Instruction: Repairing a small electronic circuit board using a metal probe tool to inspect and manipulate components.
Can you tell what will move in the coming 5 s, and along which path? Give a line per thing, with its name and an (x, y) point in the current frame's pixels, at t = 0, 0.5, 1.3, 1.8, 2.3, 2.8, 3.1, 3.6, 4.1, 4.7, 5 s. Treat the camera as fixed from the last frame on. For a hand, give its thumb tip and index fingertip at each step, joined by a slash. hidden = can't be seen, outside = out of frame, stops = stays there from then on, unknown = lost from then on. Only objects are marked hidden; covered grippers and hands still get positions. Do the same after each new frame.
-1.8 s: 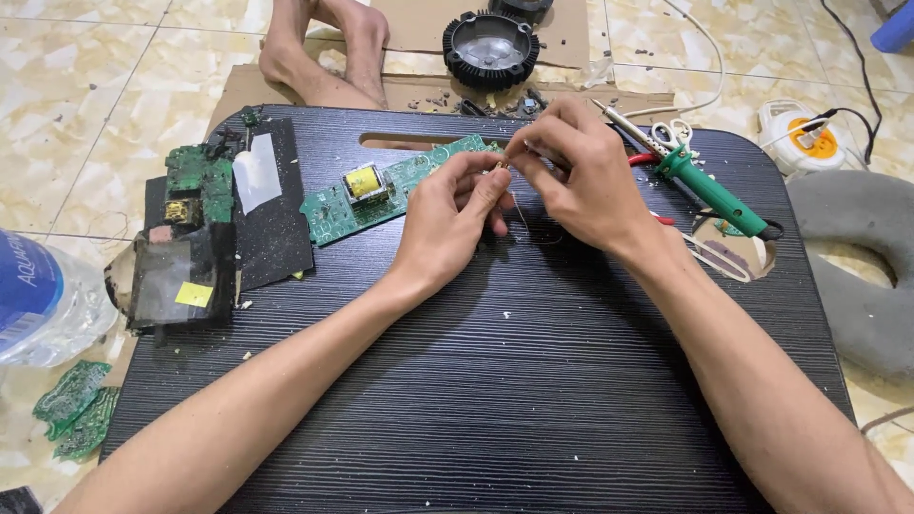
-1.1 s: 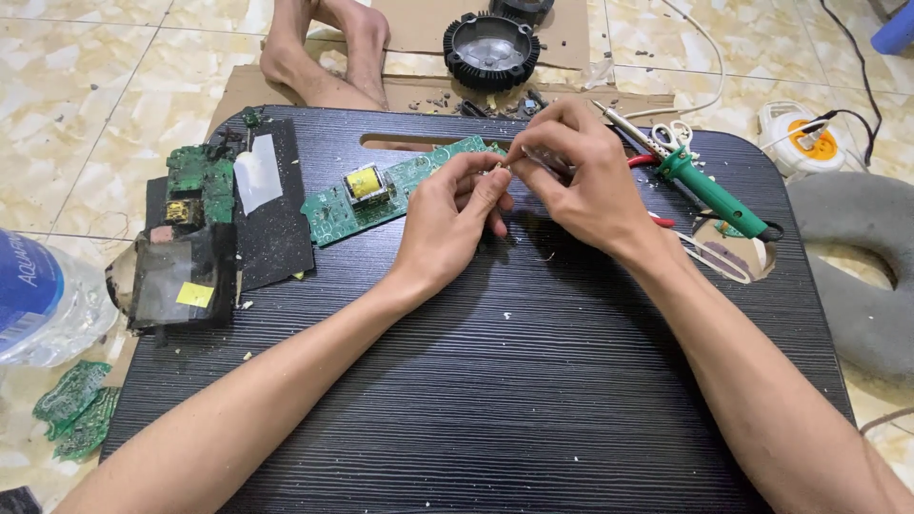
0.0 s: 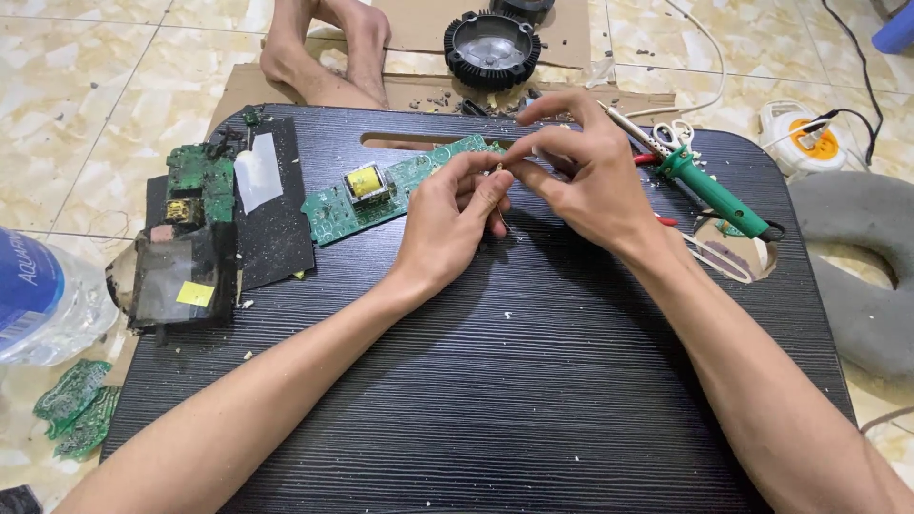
metal tweezers: hidden hidden (574, 134) (572, 138) (578, 138) (584, 139) (582, 134) (578, 126) (587, 128) (597, 129) hidden
left hand: (508, 180)/(510, 168) (508, 180)/(512, 168) (510, 176)/(510, 158) (506, 171)/(502, 153) (505, 176)/(513, 162) (505, 174)/(506, 161) (501, 173)/(503, 158) (494, 165)/(502, 156) (494, 162)/(501, 154) (503, 172)/(507, 150) (502, 171)/(506, 146)
right hand: (514, 168)/(508, 163) (513, 164)/(516, 163) (550, 140)/(556, 137) (537, 144)/(542, 137) (516, 158)/(513, 153) (563, 143)/(548, 120) (510, 161)/(504, 154) (578, 133)/(577, 127) (515, 153)/(508, 156) (601, 132)/(607, 124) (577, 150)/(553, 144)

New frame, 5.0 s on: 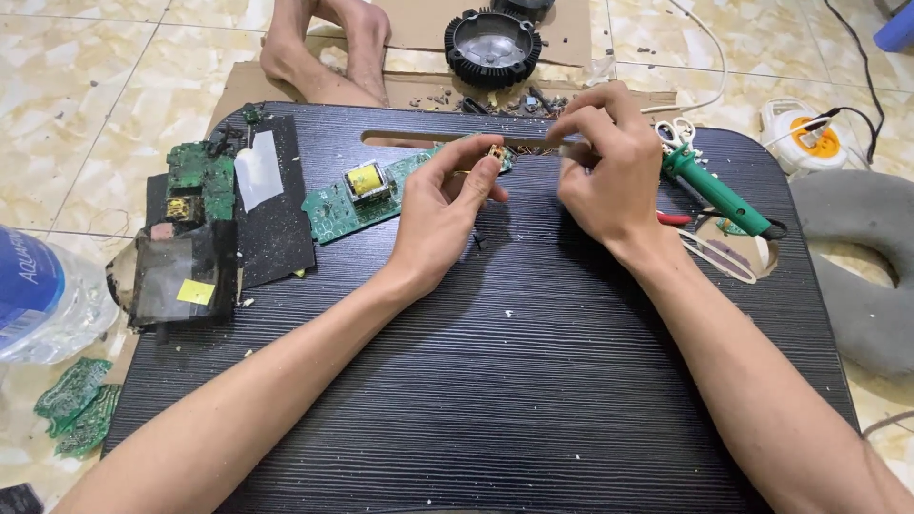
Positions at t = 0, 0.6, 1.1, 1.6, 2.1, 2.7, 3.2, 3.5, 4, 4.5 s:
small yellow copper-wound coil component: (496, 153) (497, 156) (491, 154) (489, 153) (495, 153) (491, 164) (479, 164) stops
metal tweezers: hidden hidden hidden hidden hidden hidden hidden (589, 179) (580, 138) (574, 152)
left hand: (500, 166)/(505, 141) (499, 166)/(502, 140) (494, 164)/(492, 140) (493, 165)/(489, 139) (497, 163)/(495, 146) (510, 178)/(493, 152) (498, 175)/(477, 153) (500, 178)/(479, 156) (501, 183)/(481, 166) (500, 177)/(483, 152)
right hand: (576, 144)/(552, 139) (512, 151)/(498, 148) (518, 169)/(507, 169) (518, 167)/(509, 170) (526, 150)/(519, 153) (513, 158)/(507, 166) (513, 149)/(506, 147) (558, 127)/(534, 158) (634, 83)/(556, 137) (536, 129)/(543, 146)

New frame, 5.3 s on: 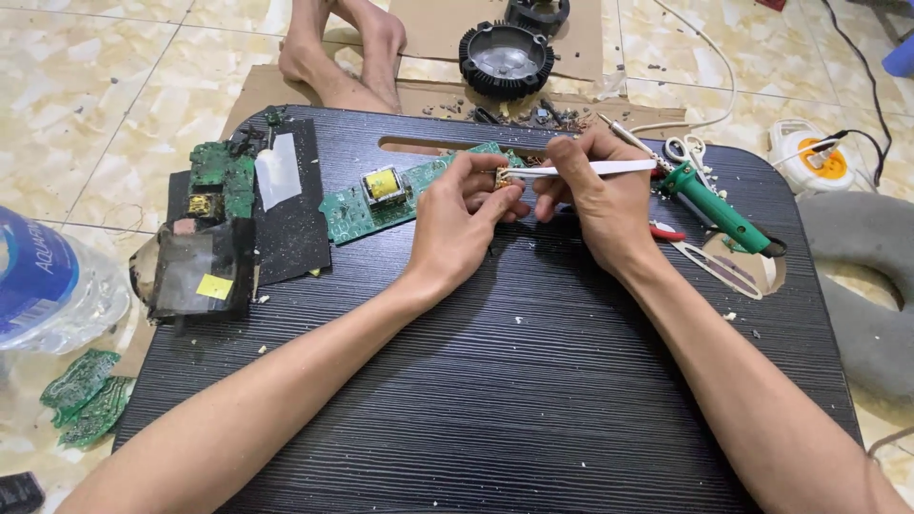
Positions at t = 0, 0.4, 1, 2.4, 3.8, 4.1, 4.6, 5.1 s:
metal tweezers: (581, 168) (582, 183) (582, 189) (581, 192) (595, 172) stops
right hand: (554, 137)/(554, 170) (534, 158)/(545, 176) (526, 181)/(544, 175) (522, 187)/(542, 181) (546, 175)/(569, 169) (548, 172)/(573, 167) (541, 181)/(563, 177) (540, 182)/(564, 172)

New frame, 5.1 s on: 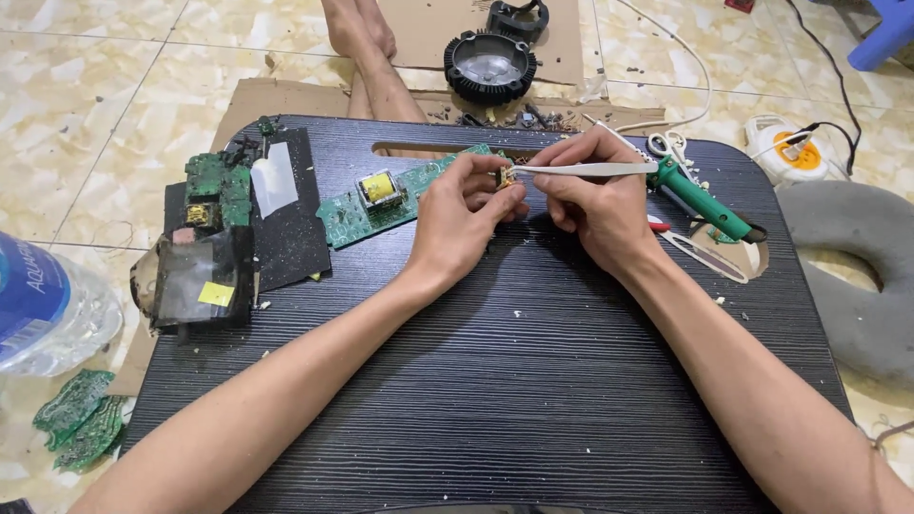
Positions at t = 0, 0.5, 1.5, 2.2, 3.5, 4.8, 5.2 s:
metal tweezers: (587, 170) (586, 162) (599, 145) (600, 145) (555, 137) (548, 138) (549, 142)
right hand: (536, 178)/(559, 168) (541, 172)/(558, 167) (562, 141)/(583, 148) (536, 164)/(532, 162) (530, 169)/(530, 170) (533, 175)/(523, 160) (527, 174)/(521, 163)

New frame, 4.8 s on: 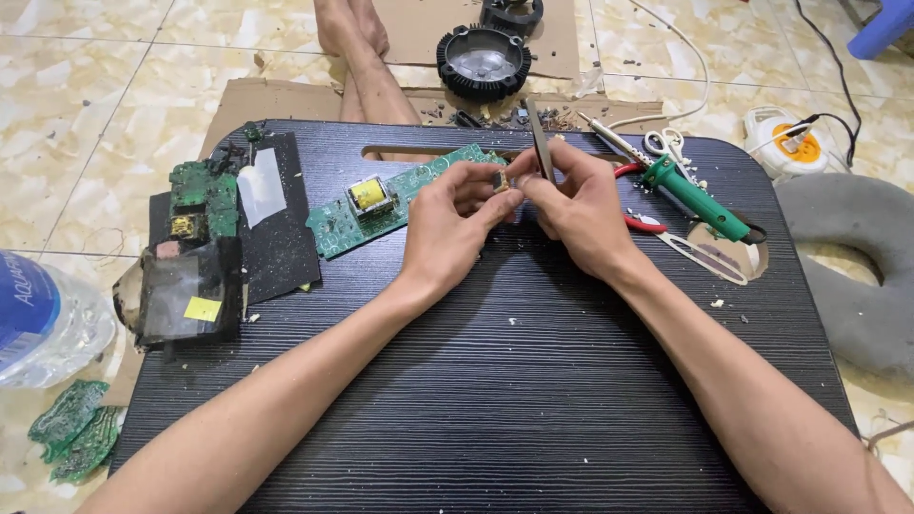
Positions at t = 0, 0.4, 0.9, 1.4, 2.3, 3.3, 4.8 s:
metal tweezers: (540, 143) (541, 147) (552, 142) (537, 151) (540, 150) (579, 155) (523, 195)
right hand: (525, 180)/(515, 165) (520, 179)/(513, 168) (525, 179)/(525, 155) (509, 172)/(505, 156) (513, 168)/(504, 160) (553, 153)/(549, 145) (512, 177)/(502, 169)

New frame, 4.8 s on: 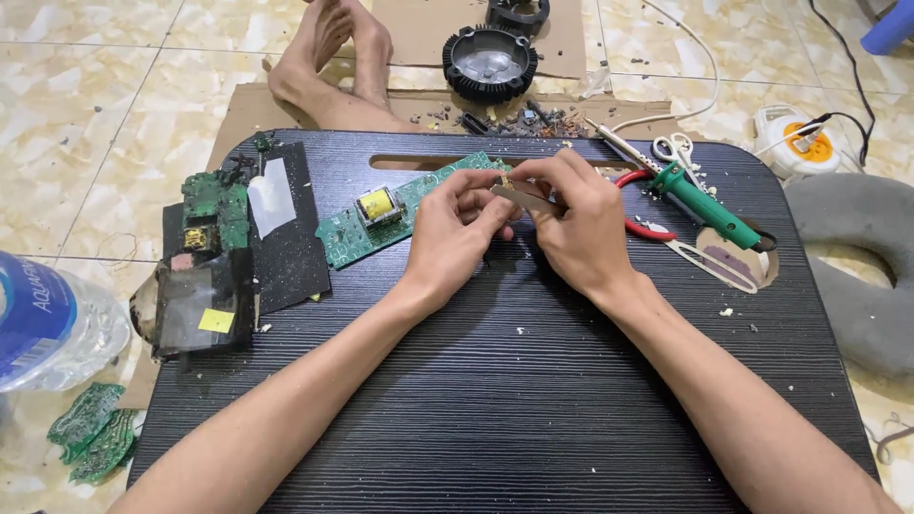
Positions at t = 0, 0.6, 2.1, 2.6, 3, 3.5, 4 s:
metal tweezers: (528, 200) (551, 177) (531, 206) (528, 212) (532, 222) (529, 208) (544, 187)
right hand: (517, 182)/(507, 175) (539, 171)/(540, 133) (522, 181)/(507, 138) (525, 189)/(489, 166) (541, 195)/(486, 180) (539, 186)/(509, 177) (535, 184)/(517, 168)

